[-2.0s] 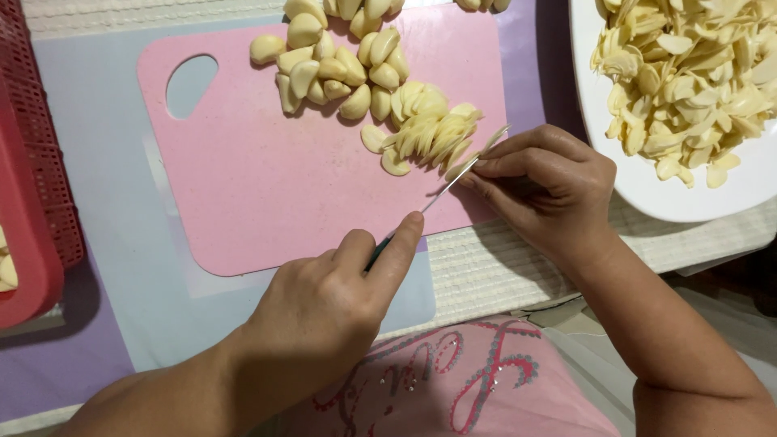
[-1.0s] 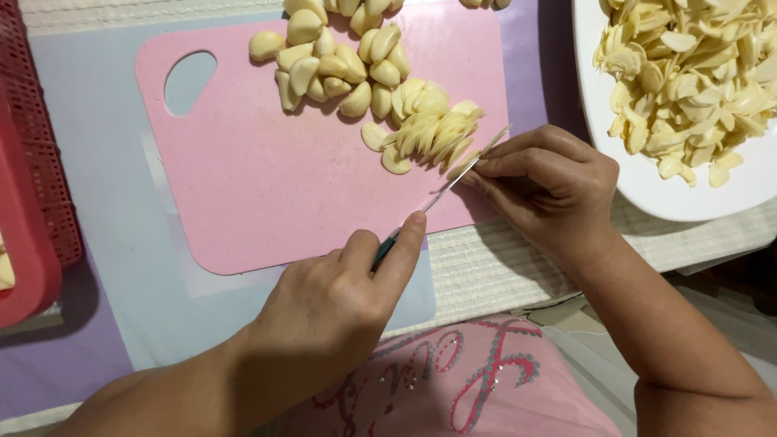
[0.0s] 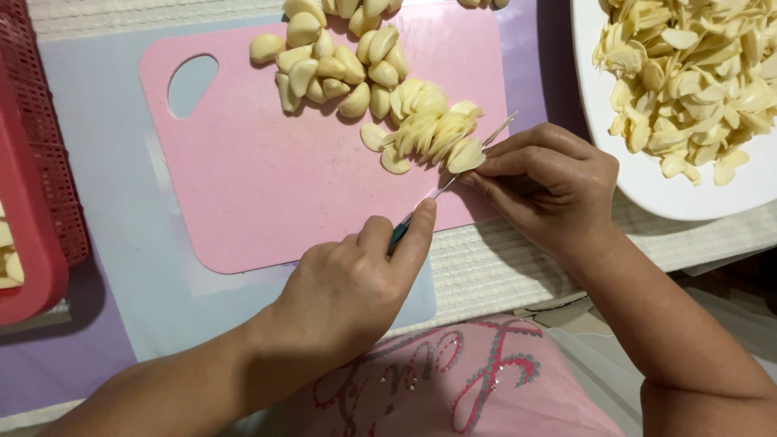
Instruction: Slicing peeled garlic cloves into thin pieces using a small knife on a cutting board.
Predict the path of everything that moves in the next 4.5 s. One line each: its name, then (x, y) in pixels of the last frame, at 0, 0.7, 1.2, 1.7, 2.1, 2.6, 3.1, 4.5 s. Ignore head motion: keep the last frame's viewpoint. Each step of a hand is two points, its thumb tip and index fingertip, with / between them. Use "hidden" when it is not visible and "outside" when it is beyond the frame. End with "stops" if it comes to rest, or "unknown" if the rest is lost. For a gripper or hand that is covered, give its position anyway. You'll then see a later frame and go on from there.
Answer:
small knife with dark green handle: (443, 188) (432, 198) (430, 188) (431, 201) (430, 201) (434, 197) (442, 188) (417, 206)
left hand: (377, 257)/(425, 204) (362, 271)/(408, 215) (348, 259)/(409, 200) (354, 278)/(414, 213) (351, 278)/(413, 215) (361, 276)/(417, 211) (378, 256)/(424, 203) (347, 278)/(398, 218)

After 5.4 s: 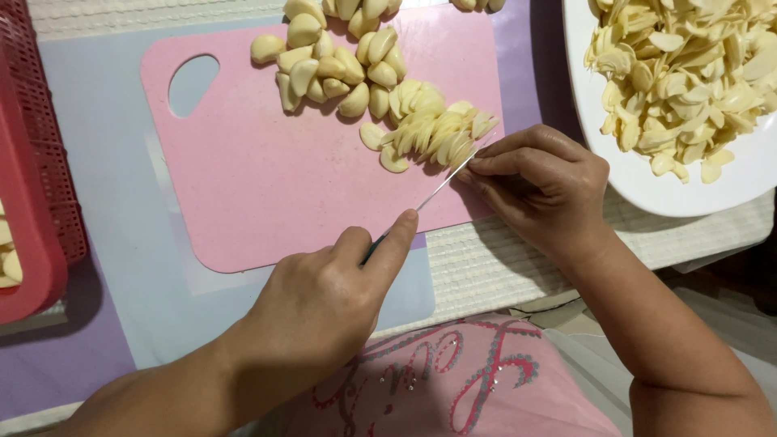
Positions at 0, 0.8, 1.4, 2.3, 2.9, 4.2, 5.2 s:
small knife with dark green handle: (425, 203) (439, 188) (441, 187) (424, 205) (424, 204) (446, 181) (415, 197)
left hand: (350, 276)/(407, 214) (365, 255)/(423, 201) (374, 255)/(423, 199) (344, 276)/(405, 218) (349, 280)/(405, 217) (371, 252)/(431, 193) (369, 224)/(405, 205)

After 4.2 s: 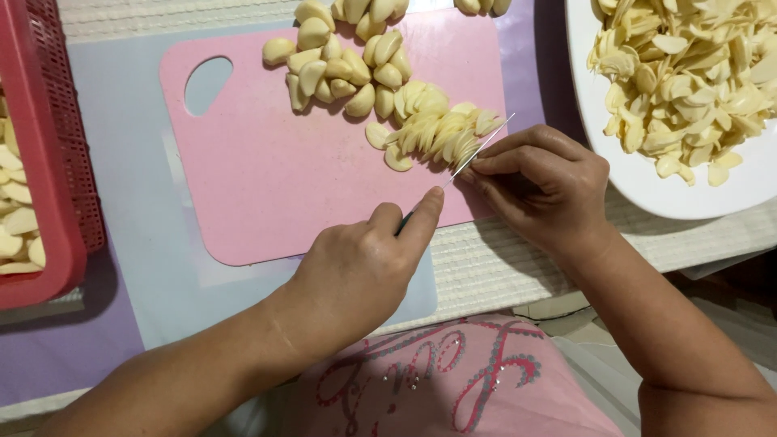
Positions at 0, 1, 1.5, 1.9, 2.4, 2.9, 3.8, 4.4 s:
small knife with dark green handle: (449, 181) (418, 195) (412, 201) (408, 202) (413, 200) (412, 204) (403, 204) (410, 201)
partly sliced garlic clove: (467, 168) (479, 158) (480, 156) (492, 147) (491, 136) hidden hidden hidden
peeled garlic clove: hidden hidden hidden hidden hidden hidden (371, 5) (483, 93)
left hand: (375, 249)/(435, 192) (372, 220)/(408, 203) (369, 222)/(406, 207) (365, 221)/(404, 209) (369, 221)/(406, 208) (369, 223)/(404, 210) (363, 221)/(402, 212) (368, 223)/(406, 203)
right hand: (469, 171)/(481, 169) (472, 170)/(483, 158) (476, 160)/(487, 151) (492, 162)/(494, 139) (492, 161)/(490, 131) outside (384, 7)/(362, 1) (498, 119)/(478, 67)

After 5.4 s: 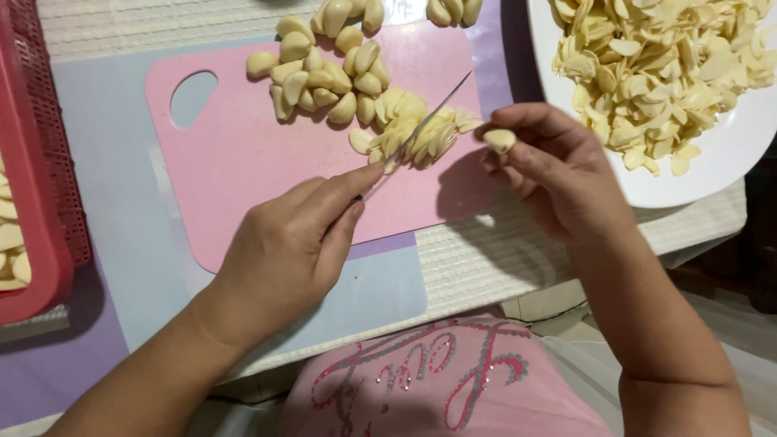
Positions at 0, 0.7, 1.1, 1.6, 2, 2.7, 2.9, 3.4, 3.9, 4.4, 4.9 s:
small knife with dark green handle: (392, 163) (359, 135) (399, 179) (394, 171) (394, 169) (397, 168) (397, 168) (398, 165) (379, 157) (354, 148) (353, 148)
peeled garlic clove: (499, 140) (438, 117) (388, 140) (392, 145) (396, 146) (388, 165) (388, 166) (391, 156) hidden hidden hidden
left hand: (356, 209)/(378, 171) (326, 194)/(335, 147) (353, 218)/(345, 162) (349, 211)/(359, 155) (350, 210)/(362, 152) (354, 209)/(364, 168) (352, 209)/(362, 168) (348, 210)/(347, 145) (335, 206)/(346, 141) (325, 190)/(327, 121) (328, 182)/(327, 119)
right hand: (512, 153)/(499, 119) (448, 135)/(440, 99) (399, 161)/(396, 119) (408, 176)/(400, 127) (403, 175)/(399, 131) (389, 191)/(393, 153) (389, 194)/(387, 154) (404, 168)/(377, 149) (444, 75)/(443, 70) outside unknown

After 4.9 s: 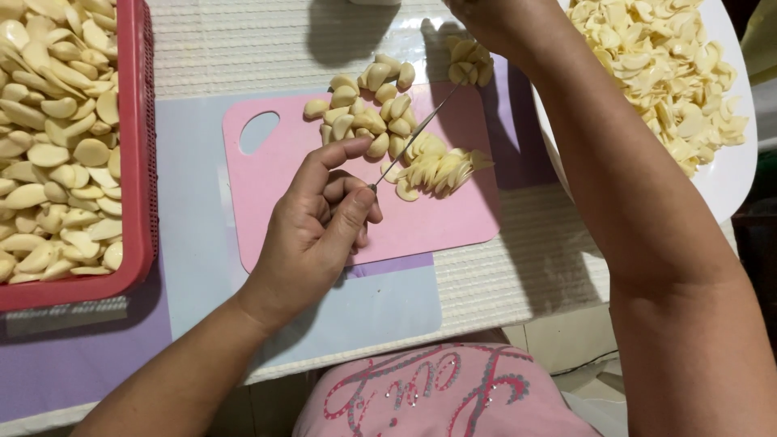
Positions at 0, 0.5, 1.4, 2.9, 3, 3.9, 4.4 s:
small knife with dark green handle: (388, 170) (387, 172) (387, 166) (386, 168) (387, 168) (436, 220) (433, 215)
left hand: (368, 194)/(369, 147) (366, 195)/(366, 146) (366, 193)/(365, 144) (364, 195)/(366, 147) (370, 209)/(376, 162) (386, 272)/(421, 228) (388, 268)/(420, 224)

